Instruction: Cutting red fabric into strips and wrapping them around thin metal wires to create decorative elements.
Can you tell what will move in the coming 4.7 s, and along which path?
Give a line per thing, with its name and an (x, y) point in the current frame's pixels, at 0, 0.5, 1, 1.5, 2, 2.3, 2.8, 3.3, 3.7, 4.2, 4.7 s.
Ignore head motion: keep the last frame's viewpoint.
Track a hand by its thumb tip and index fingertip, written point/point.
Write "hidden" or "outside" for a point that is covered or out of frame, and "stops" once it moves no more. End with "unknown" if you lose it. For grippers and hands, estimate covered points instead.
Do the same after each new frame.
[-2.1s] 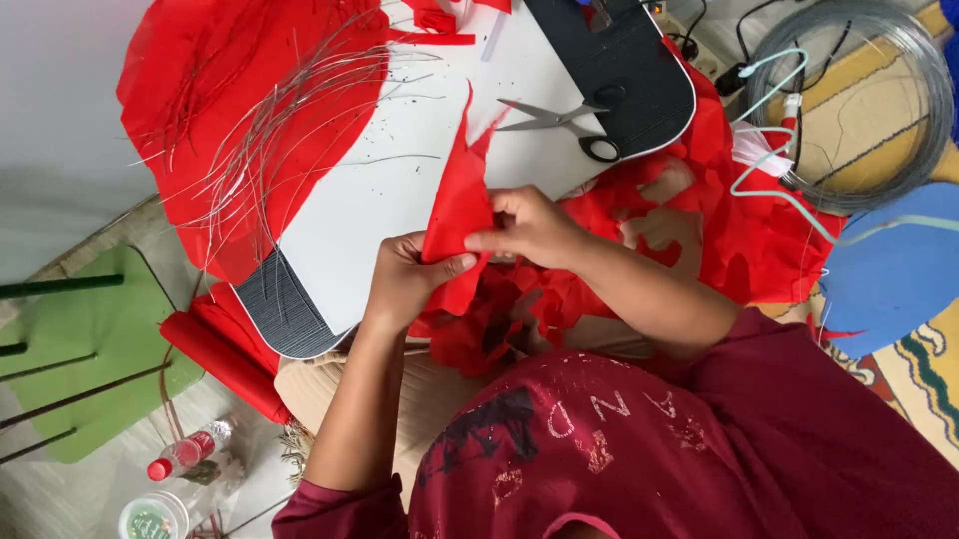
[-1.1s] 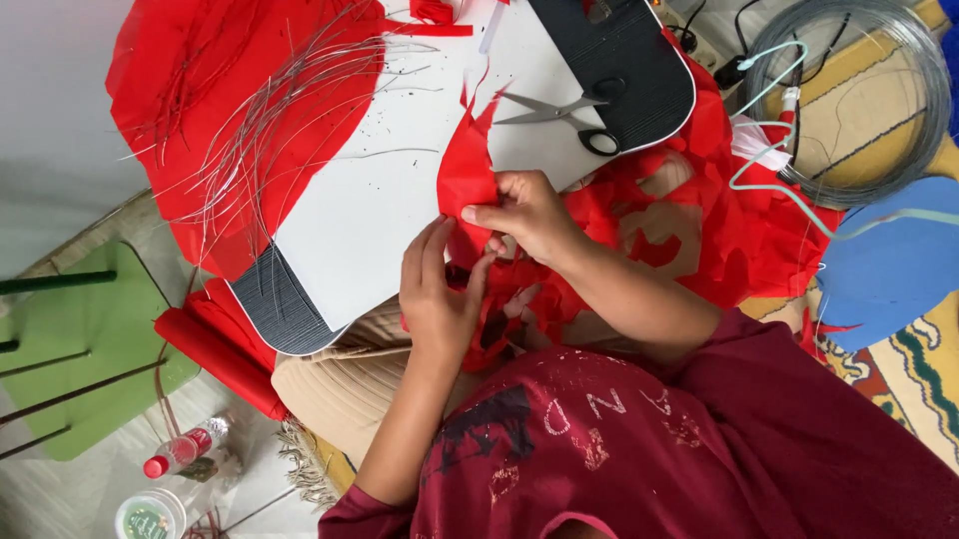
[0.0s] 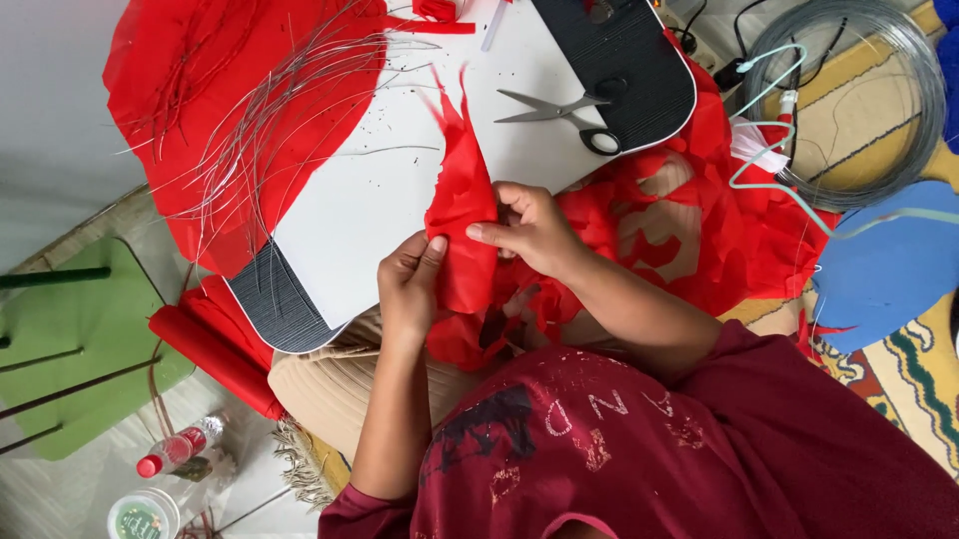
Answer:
black-handled scissors: (563, 111) (563, 111) (563, 111) (573, 122) (596, 236) (502, 240) stops
small folded piece of red fabric: (465, 217) (481, 218) (439, 206) (422, 203) (419, 183) (442, 199) (436, 210) (442, 213) (448, 217) (457, 232) (460, 245)
left hand: (435, 237)/(453, 239) (436, 228)/(457, 233) (400, 209)/(417, 213) (380, 206)/(397, 214) (377, 183)/(400, 189) (402, 189)/(422, 195) (407, 191)/(426, 196) (418, 192)/(433, 196) (423, 197)/(441, 202) (445, 203)/(457, 204) (454, 212)/(467, 213)
right hand: (468, 233)/(477, 220) (472, 225)/(481, 237) (551, 131)/(561, 99) (604, 146)/(584, 125) (587, 253)/(578, 207) (504, 311)/(513, 265) (491, 295)/(510, 267) (488, 288)/(502, 264) (488, 290)/(498, 259) (482, 289)/(495, 252) (479, 286)/(498, 257)

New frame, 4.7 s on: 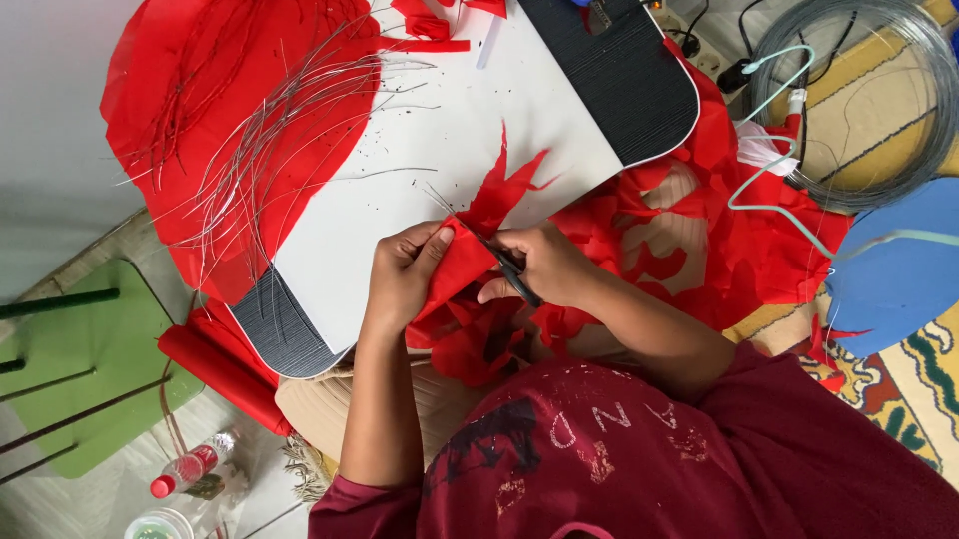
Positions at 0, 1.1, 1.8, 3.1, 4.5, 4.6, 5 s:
black-handled scissors: (493, 252) (475, 193) (467, 189) (415, 220) (495, 263) stops
small folded piece of red fabric: (457, 260) (452, 258) (454, 261) (436, 248) (439, 258) stops
left hand: (451, 228)/(463, 228) (438, 232)/(451, 232) (441, 270)/(443, 262) (454, 272)/(441, 234) (463, 269)/(457, 255) stops
right hand: (477, 301)/(496, 271) (453, 243)/(455, 200) (462, 235)/(456, 204) (461, 254)/(432, 222) (504, 321)/(518, 280) (505, 319)/(519, 280) (492, 316)/(522, 281)

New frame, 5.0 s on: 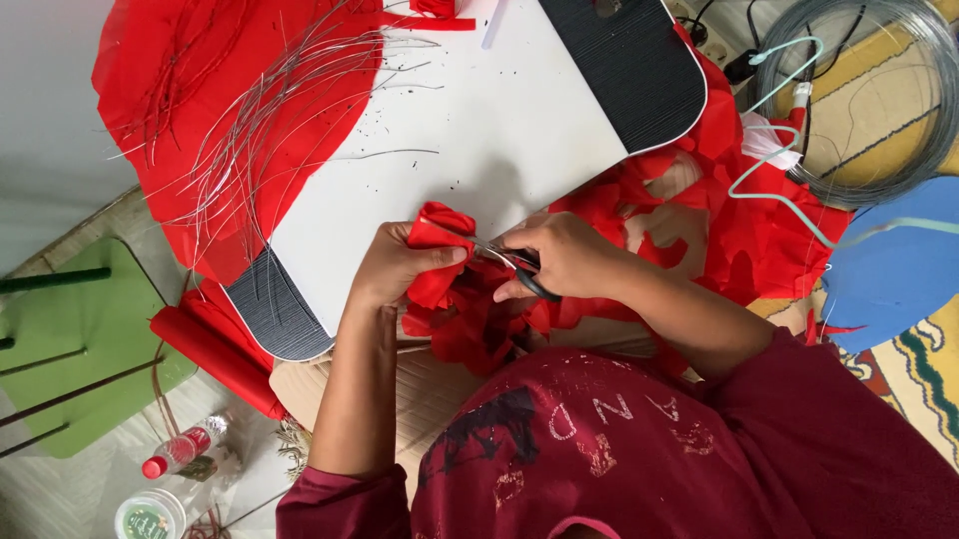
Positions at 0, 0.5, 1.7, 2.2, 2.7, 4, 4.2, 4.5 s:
black-handled scissors: (496, 252) (497, 255) (511, 270) (508, 233) (436, 36) outside (421, 1) (426, 7)
small folded piece of red fabric: (439, 246) (457, 253) (484, 283) (415, 258) (409, 113) (380, 79) (392, 91) (393, 93)
left hand: (462, 258)/(454, 245) (480, 268)/(472, 257) (507, 294)/(501, 282) (436, 248)/(426, 247) (416, 136)/(413, 125) (389, 105)/(386, 93) (384, 103)/(391, 77) (366, 100)/(378, 80)
right hand: (494, 304)/(525, 270) (495, 314)/(519, 271) (505, 320)/(540, 288) (470, 262)/(463, 215) (421, 89)/(418, 55) (390, 82)/(371, 27) (407, 79)/(385, 31) (423, 85)/(402, 50)

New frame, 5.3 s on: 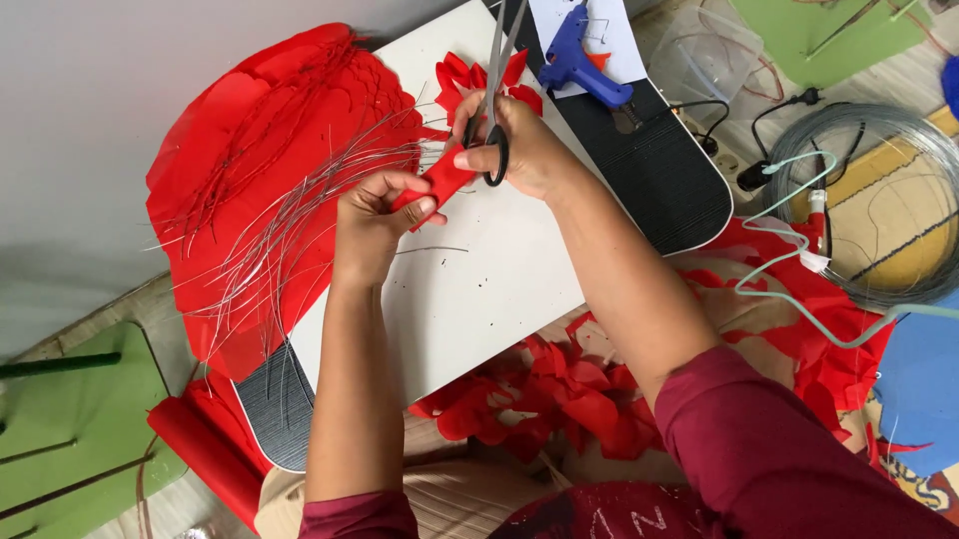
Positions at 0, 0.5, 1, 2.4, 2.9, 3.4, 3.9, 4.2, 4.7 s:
black-handled scissors: (491, 108) (480, 120) (445, 154) (424, 186) stops
small folded piece of red fabric: (439, 181) (431, 185) (377, 172) (379, 177) (382, 173) (370, 175) (376, 184) (378, 185) (391, 185)
left hand: (431, 204)/(424, 190) (431, 206)/(428, 175) (379, 166)/(385, 170) (383, 177)/(383, 180) (392, 179)/(390, 186) (382, 178)/(379, 182) (395, 191)/(387, 198) (397, 186)/(390, 189) (406, 189)/(400, 193)
right hand: (461, 164)/(460, 135) (454, 192)/(449, 148) (433, 216)/(441, 173) (427, 235)/(434, 203) (411, 250)/(429, 201) (408, 242)/(424, 208) (413, 250)/(424, 204) (411, 237)/(432, 213) (410, 241)/(437, 210)

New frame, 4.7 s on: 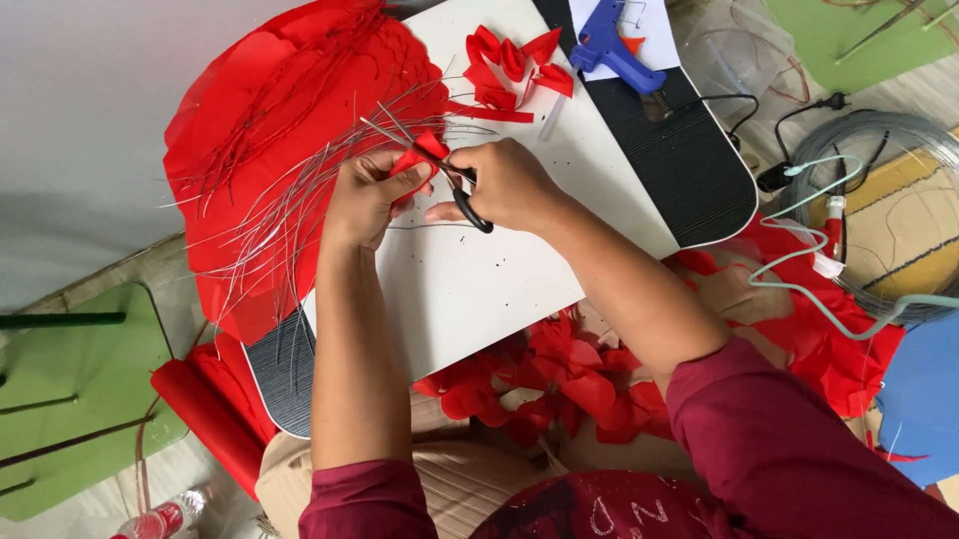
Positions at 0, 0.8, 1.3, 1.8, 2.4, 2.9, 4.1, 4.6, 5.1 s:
black-handled scissors: (442, 166) (446, 154) (475, 118) (497, 101) (482, 139) (452, 169) stops
small folded piece of red fabric: (417, 162) (411, 167) (442, 190) (450, 166) (410, 148) (406, 149) (410, 154) (412, 159) (411, 163)
left hand: (431, 167)/(424, 171) (423, 161)/(423, 161) (460, 187)/(460, 173) (452, 184)/(450, 181) (414, 156)/(422, 150) (414, 151)/(413, 155) (422, 159)/(417, 160) (426, 165)/(422, 162) (429, 170)/(423, 168)
right hand: (431, 220)/(459, 191) (449, 201)/(459, 176) (460, 172)/(455, 143) (467, 151)/(468, 120) (447, 179)/(452, 126) (444, 221)/(457, 192) (432, 222)/(458, 197) (442, 213)/(454, 194) (435, 222)/(453, 188)

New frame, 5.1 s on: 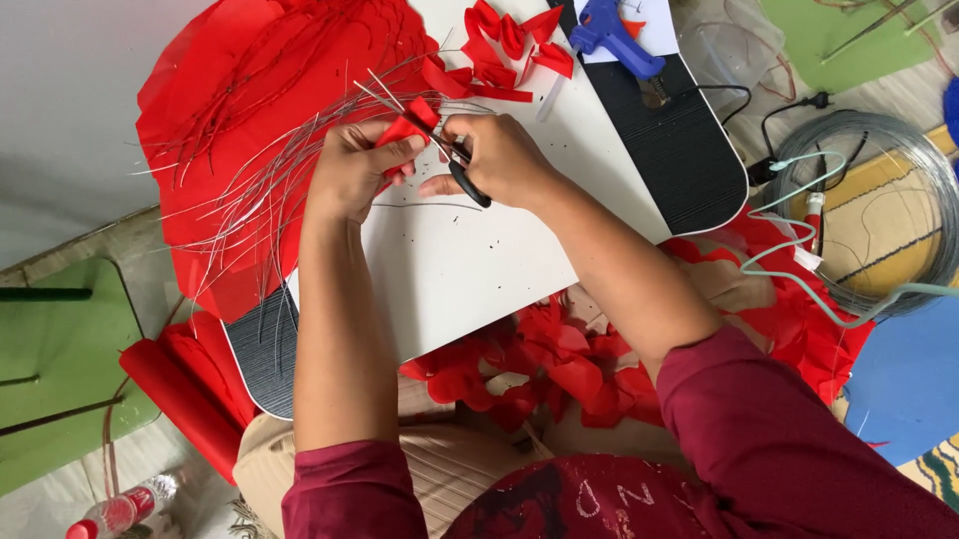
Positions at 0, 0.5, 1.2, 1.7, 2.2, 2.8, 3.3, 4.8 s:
black-handled scissors: (441, 144) (439, 148) (443, 151) (449, 152) (472, 103) (486, 91) (443, 142) (436, 137)
small folded piece of red fabric: (405, 135) (413, 142) (412, 147) (412, 153) (429, 149) (426, 133) (398, 108) (395, 119)
left hand: (422, 143)/(416, 141) (428, 154)/(422, 153) (429, 156)/(424, 152) (429, 163)/(423, 158) (450, 167)/(446, 160) (428, 146)/(430, 136) (402, 113)/(405, 118) (406, 122)/(408, 115)
right hand: (428, 198)/(448, 164) (424, 212)/(457, 176) (434, 197)/(451, 181) (436, 202)/(457, 180) (451, 157)/(448, 114) (447, 142)/(455, 94) (437, 208)/(447, 167) (429, 188)/(446, 171)

